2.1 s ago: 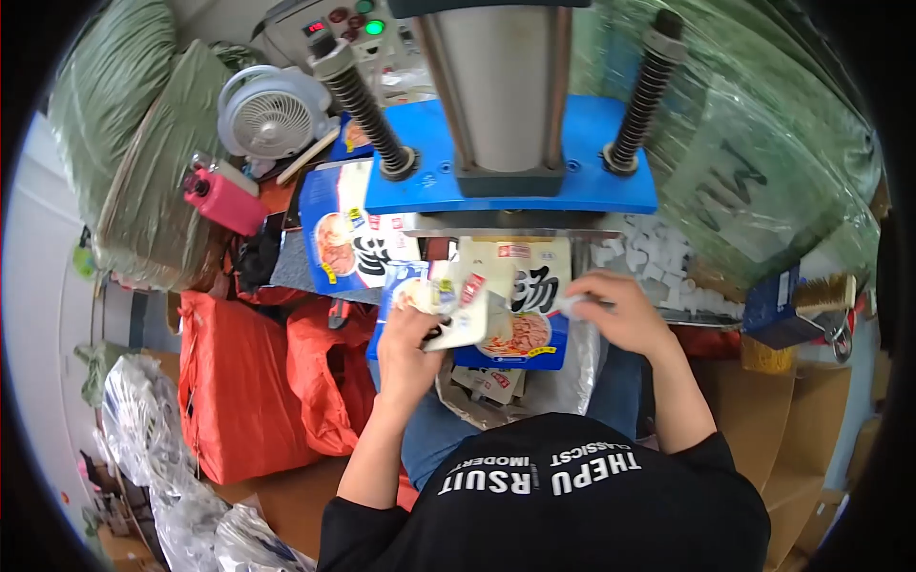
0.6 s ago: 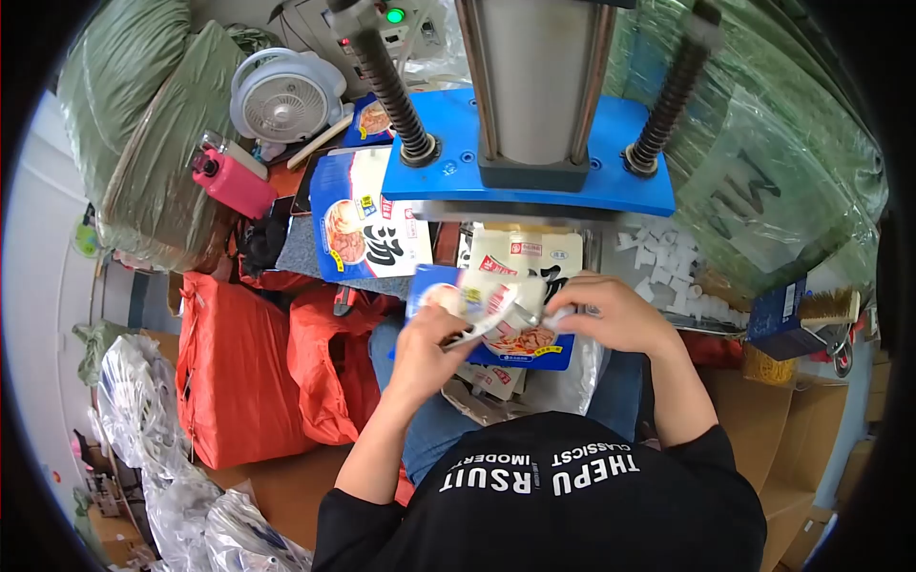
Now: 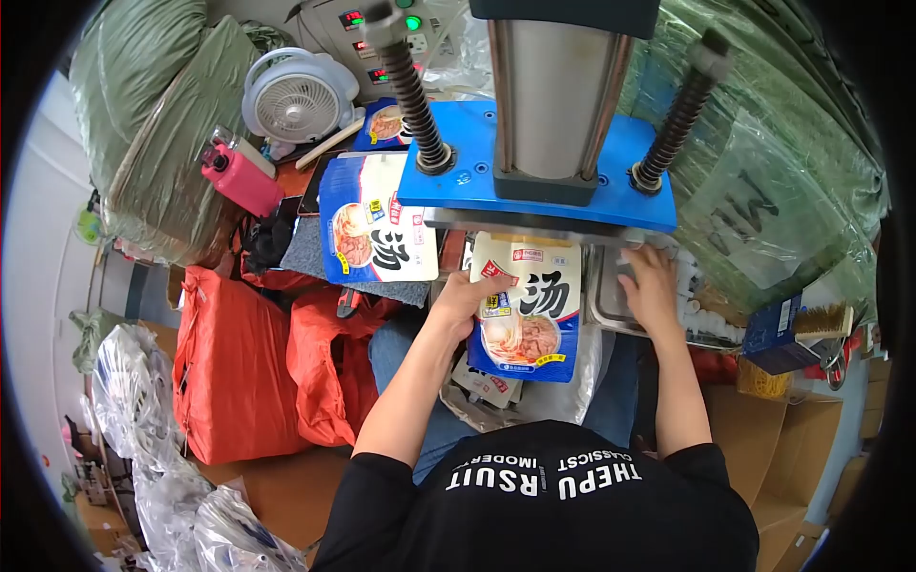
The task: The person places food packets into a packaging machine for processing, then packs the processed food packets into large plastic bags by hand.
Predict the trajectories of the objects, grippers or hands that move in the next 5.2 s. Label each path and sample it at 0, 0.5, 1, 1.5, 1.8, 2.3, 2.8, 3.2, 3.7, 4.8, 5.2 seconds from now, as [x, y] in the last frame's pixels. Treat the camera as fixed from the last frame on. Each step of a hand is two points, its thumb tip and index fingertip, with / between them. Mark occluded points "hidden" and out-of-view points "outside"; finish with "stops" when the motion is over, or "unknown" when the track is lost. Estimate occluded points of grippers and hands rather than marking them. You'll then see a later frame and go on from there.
blue and white soup pouch: [381, 239] [399, 277] [517, 318] [524, 307] [524, 304] [524, 304] hidden hidden hidden hidden hidden
blue and white soup pouch: hidden [382, 239] [382, 239] [382, 239] [387, 236] [437, 295] [522, 330] [524, 309] [524, 309] hidden hidden
blue and white soup pouch: hidden hidden hidden hidden hidden [389, 253] [389, 253] [389, 253] [429, 278] [529, 309] [529, 309]
blue and white soup pouch: hidden hidden hidden hidden hidden hidden hidden hidden [377, 232] [378, 241] [447, 312]
white plastic spout: hidden [635, 263] [550, 316] hidden hidden hidden hidden hidden hidden hidden hidden
white plastic spout: hidden hidden hidden hidden [631, 260] [575, 313] [530, 252] hidden hidden hidden hidden
white plastic spout: hidden hidden hidden hidden hidden hidden hidden [632, 266] [580, 308] hidden hidden
white plastic spout: hidden hidden hidden hidden hidden hidden hidden hidden hidden [637, 273] [578, 331]
left hand: [511, 281]/[512, 277] [393, 314]/[395, 294] [492, 355]/[488, 343] [512, 282]/[514, 279] [404, 254]/[377, 221] [429, 323]/[427, 307] [504, 317]/[508, 310] [458, 298]/[436, 258] [424, 313]/[420, 305] [409, 303]/[393, 268] [448, 338]/[448, 324]
right hand: [622, 275]/[621, 252] [620, 260]/[625, 252] [547, 330]/[543, 313] [630, 300]/[629, 278] [631, 266]/[632, 249] [582, 313]/[581, 301] [596, 309]/[604, 252] [633, 274]/[636, 257] [593, 301]/[588, 291] [634, 275]/[631, 265] [579, 339]/[584, 324]

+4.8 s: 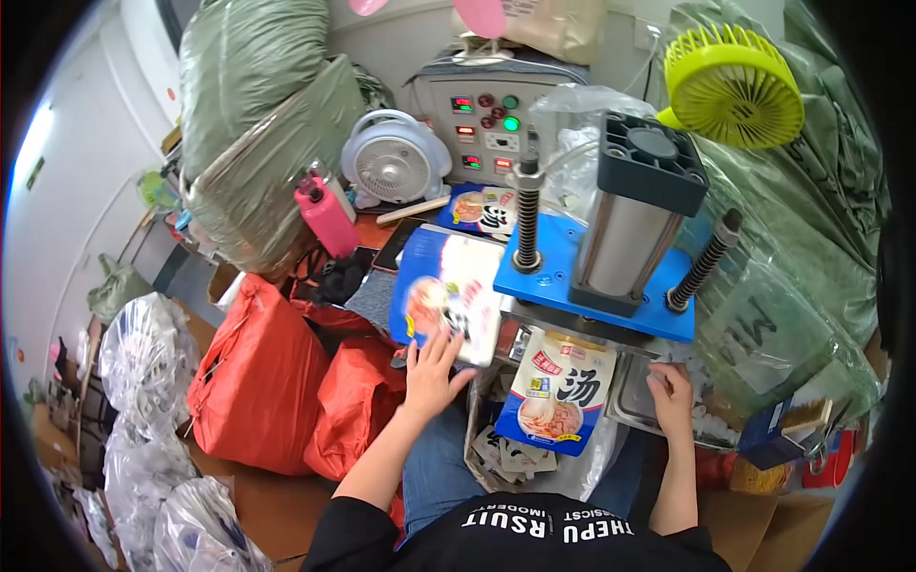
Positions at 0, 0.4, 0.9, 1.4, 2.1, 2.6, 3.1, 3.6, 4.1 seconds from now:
blue and white soup pouch: [448, 310] [496, 382] [558, 422] [559, 390] hidden hidden hidden hidden hidden
blue and white soup pouch: hidden [449, 307] [449, 307] [449, 307] [531, 390] [560, 411] [565, 386] [565, 386] hidden
blue and white soup pouch: hidden hidden hidden hidden [452, 306] [452, 306] [452, 306] [503, 381] [560, 397]
white plastic spout: [657, 376] [602, 415] [581, 363] hidden hidden hidden hidden hidden hidden
white plastic spout: hidden hidden hidden hidden [610, 392] [577, 350] hidden hidden hidden
white plastic spout: hidden hidden hidden hidden hidden hidden hidden [598, 401] [577, 336]
left hand: [463, 369]/[458, 337] [494, 404]/[498, 392] [550, 408]/[550, 406] [473, 329]/[455, 291] [522, 407]/[518, 398] [547, 389]/[547, 388] [463, 340]/[454, 305] [500, 404]/[502, 394] [550, 374]/[550, 373]
right hand: [654, 377]/[653, 369] [601, 422]/[608, 410] [617, 401]/[626, 368] [649, 374]/[650, 367] [613, 401]/[610, 381] [629, 383]/[633, 362] [645, 360]/[648, 348] [604, 402]/[602, 389] [636, 380]/[640, 356]

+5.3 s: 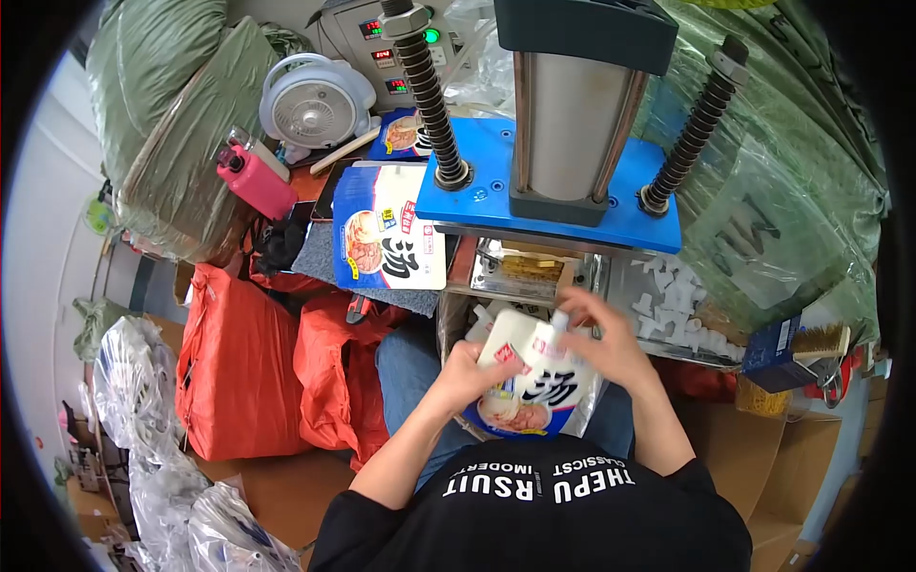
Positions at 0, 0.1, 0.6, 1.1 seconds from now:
blue and white soup pouch: [530, 375] [534, 346] [534, 314] [534, 314]
blue and white soup pouch: [389, 245] [389, 245] [393, 241] [470, 316]
white plastic spout: [560, 322] [545, 274] hidden hidden
left hand: [520, 367]/[521, 362] [519, 325]/[518, 320] [421, 297]/[402, 252] [469, 343]/[469, 333]
right hand: [565, 342]/[564, 297] [608, 305]/[617, 265] [632, 278]/[635, 263] [576, 326]/[575, 312]

